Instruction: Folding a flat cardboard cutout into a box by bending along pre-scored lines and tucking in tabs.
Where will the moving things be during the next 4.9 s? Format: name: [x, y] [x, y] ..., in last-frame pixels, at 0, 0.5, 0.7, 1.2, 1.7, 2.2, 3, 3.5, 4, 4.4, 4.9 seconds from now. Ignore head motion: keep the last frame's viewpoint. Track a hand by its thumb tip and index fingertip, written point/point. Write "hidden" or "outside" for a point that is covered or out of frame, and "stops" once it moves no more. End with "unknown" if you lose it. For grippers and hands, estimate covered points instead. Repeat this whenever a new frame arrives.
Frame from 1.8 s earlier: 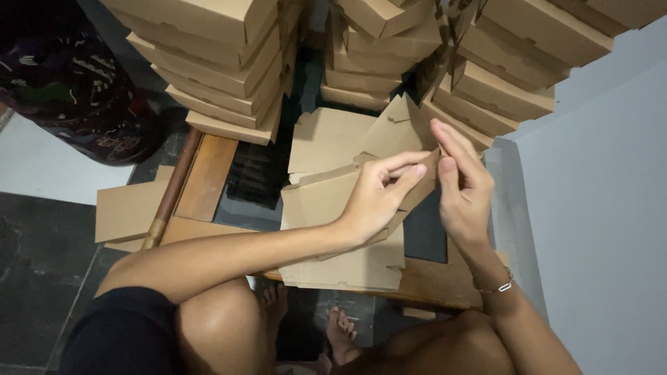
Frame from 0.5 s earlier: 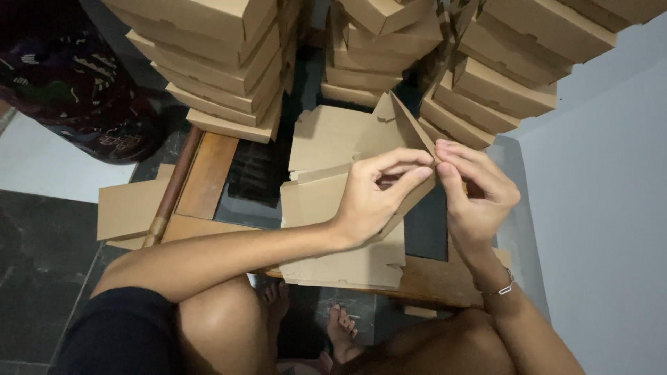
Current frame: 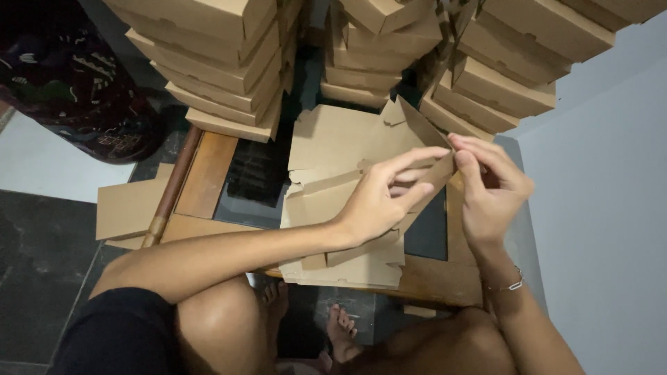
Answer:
partly folded brown cardboard box: [380, 185] [386, 179] [386, 179] [376, 182] [369, 182] [375, 181] [383, 188] [377, 193] [369, 188] [368, 189] [365, 171]
left hand: [430, 185]/[443, 150] [422, 168]/[438, 140] [421, 165]/[438, 141] [426, 169]/[440, 152] [432, 171]/[445, 170] [432, 169]/[442, 157] [422, 144]/[422, 130] [425, 157]/[430, 146] [430, 176]/[443, 165] [429, 177]/[441, 175] [437, 197]/[452, 194]
right hand: [457, 147]/[456, 141] [456, 153]/[466, 137] [451, 155]/[462, 139] [435, 163]/[445, 153] [431, 167]/[440, 162] [439, 163]/[446, 158] [446, 156]/[446, 145] [443, 161]/[433, 145] [433, 166]/[435, 156] [433, 169]/[434, 161] [457, 164]/[436, 165]

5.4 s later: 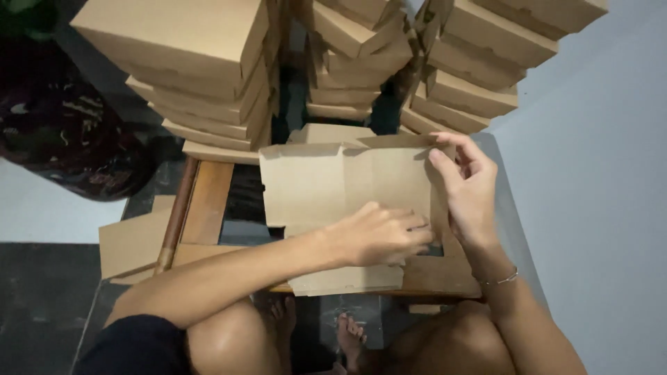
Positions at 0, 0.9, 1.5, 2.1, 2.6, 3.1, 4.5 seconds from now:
partly folded brown cardboard box: [360, 185] [342, 145] [339, 140] [338, 120] [342, 116] [346, 119] [353, 148]
left hand: [421, 245]/[426, 236] [382, 161]/[381, 158] [393, 168]/[394, 163] [391, 168]/[395, 156] [398, 168]/[398, 161] stops
right hand: [432, 150]/[436, 133] [411, 169]/[424, 177] [446, 168]/[424, 154] [423, 176]/[421, 167] [418, 168]/[428, 167] [419, 162]/[429, 166] [432, 154]/[438, 126]

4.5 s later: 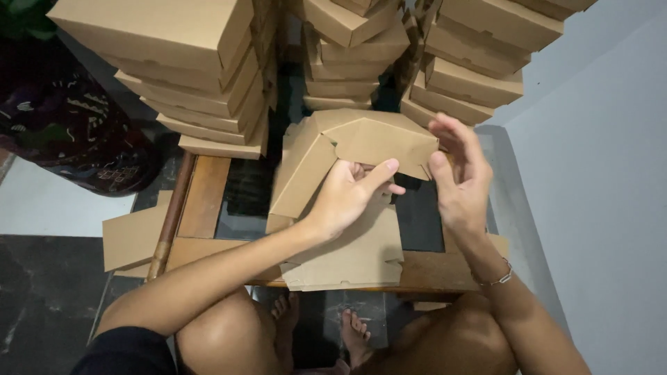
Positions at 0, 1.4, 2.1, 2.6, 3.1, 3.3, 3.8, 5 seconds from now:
partly folded brown cardboard box: [349, 144] [345, 136] [349, 133] [352, 126] [341, 137] [339, 135] [341, 126] [382, 154]
left hand: [397, 165]/[399, 158] [396, 162]/[402, 145] [388, 167]/[402, 160] [410, 175]/[404, 160] [408, 201]/[406, 188] [405, 198]/[404, 192] [367, 150]/[372, 167] [394, 194]/[397, 195]
right hand: [431, 150]/[438, 120] [451, 170]/[438, 107] [416, 187]/[438, 108] [398, 198]/[448, 104] [404, 231]/[427, 113] [397, 230]/[426, 112] [377, 215]/[412, 118] [394, 178]/[396, 171]

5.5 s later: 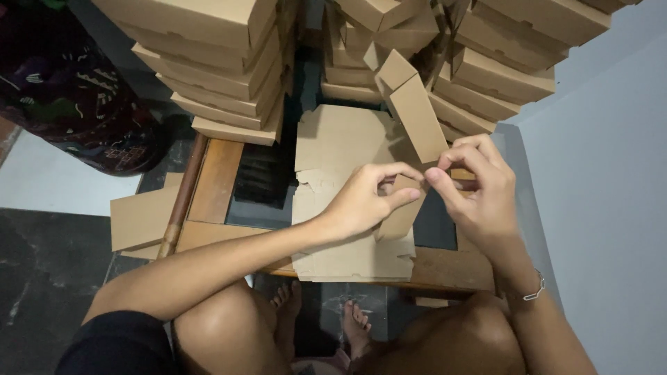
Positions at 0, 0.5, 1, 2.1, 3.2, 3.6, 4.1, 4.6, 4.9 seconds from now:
partly folded brown cardboard box: [417, 146] [397, 146] [397, 150] [397, 158] [396, 140] [385, 149] [379, 163] [373, 169] [374, 164]
left hand: [416, 193]/[426, 182] [414, 184]/[416, 173] [418, 175]/[421, 169] [415, 169]/[417, 153] [409, 171]/[420, 156] [401, 165]/[398, 136] [416, 201]/[413, 188] [396, 194]/[402, 186] [391, 192]/[399, 186]
right hand: [431, 164]/[442, 169] [414, 171]/[422, 166] [415, 170]/[425, 170] [414, 164]/[420, 169] [414, 167]/[427, 171] [406, 169]/[415, 167] [402, 165]/[407, 165] [400, 171]/[407, 171] [405, 166]/[411, 166]

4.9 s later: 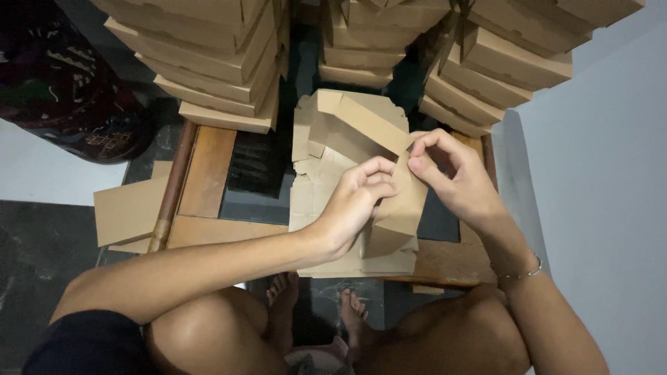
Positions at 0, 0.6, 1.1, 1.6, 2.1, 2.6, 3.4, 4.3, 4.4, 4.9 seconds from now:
partly folded brown cardboard box: [377, 156] [373, 151] [371, 149] [367, 150] [374, 149] [392, 156] [395, 164] [392, 172] [394, 172] [390, 157]
left hand: [396, 187]/[405, 181] [383, 180]/[393, 173] [378, 180]/[387, 171] [382, 174]/[391, 155] [401, 165]/[398, 150] [411, 178]/[419, 159] [414, 188]/[431, 175] [407, 188]/[420, 176] [411, 197]/[418, 174] [397, 180]/[399, 158]
right hand: [411, 159]/[417, 159] [409, 162]/[411, 156] [405, 165]/[402, 157] [416, 162]/[413, 143] [416, 165]/[415, 148] [439, 173]/[408, 126] [433, 192]/[410, 128] [415, 191]/[407, 131] [418, 187]/[412, 128] [418, 171]/[442, 125]

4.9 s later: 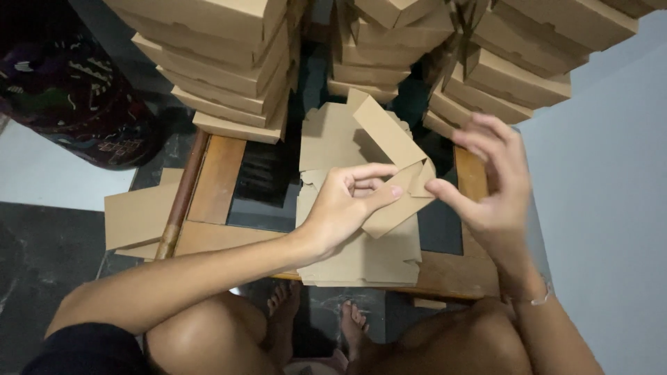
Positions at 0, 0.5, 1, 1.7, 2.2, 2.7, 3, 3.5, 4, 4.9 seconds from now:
partly folded brown cardboard box: [396, 167] [389, 170] [385, 165] [386, 167] [377, 152] [384, 151] [392, 139] [382, 128] [381, 132] [415, 169]
left hand: [403, 189]/[404, 169] [401, 186]/[401, 174] [413, 180]/[418, 164] [414, 197]/[413, 190] [421, 194]/[423, 177] [415, 205]/[418, 193] [427, 205]/[426, 194] [413, 189]/[416, 184] [422, 212]/[425, 203] [404, 219]/[389, 228]
right hand: [423, 181]/[447, 137] [415, 198]/[414, 176] [419, 181]/[425, 151] [417, 178]/[429, 162] [427, 202]/[420, 132] [430, 210]/[426, 126] [420, 215]/[445, 124] [413, 193]/[428, 174] [419, 206]/[428, 201] [499, 196]/[488, 153]

